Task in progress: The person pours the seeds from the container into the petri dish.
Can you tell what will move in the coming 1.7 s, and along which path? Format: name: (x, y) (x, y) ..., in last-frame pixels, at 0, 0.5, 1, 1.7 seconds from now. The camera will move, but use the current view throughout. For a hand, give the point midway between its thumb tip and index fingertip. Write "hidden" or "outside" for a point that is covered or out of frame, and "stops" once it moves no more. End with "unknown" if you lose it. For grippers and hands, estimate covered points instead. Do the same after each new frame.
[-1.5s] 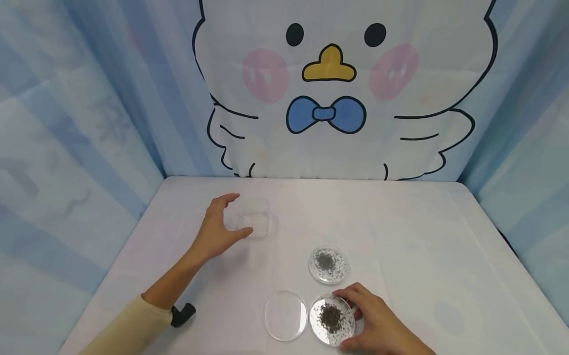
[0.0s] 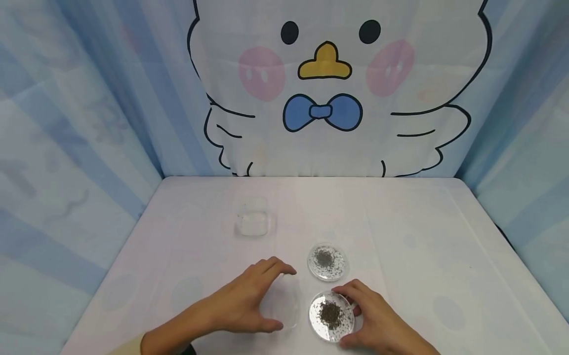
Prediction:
clear round petri dish lid: (279, 303) (307, 304) (327, 313) (333, 318)
left hand: (293, 297) (315, 300) (332, 309) (345, 325)
right hand: (335, 315) (335, 314) (342, 309) (371, 290)

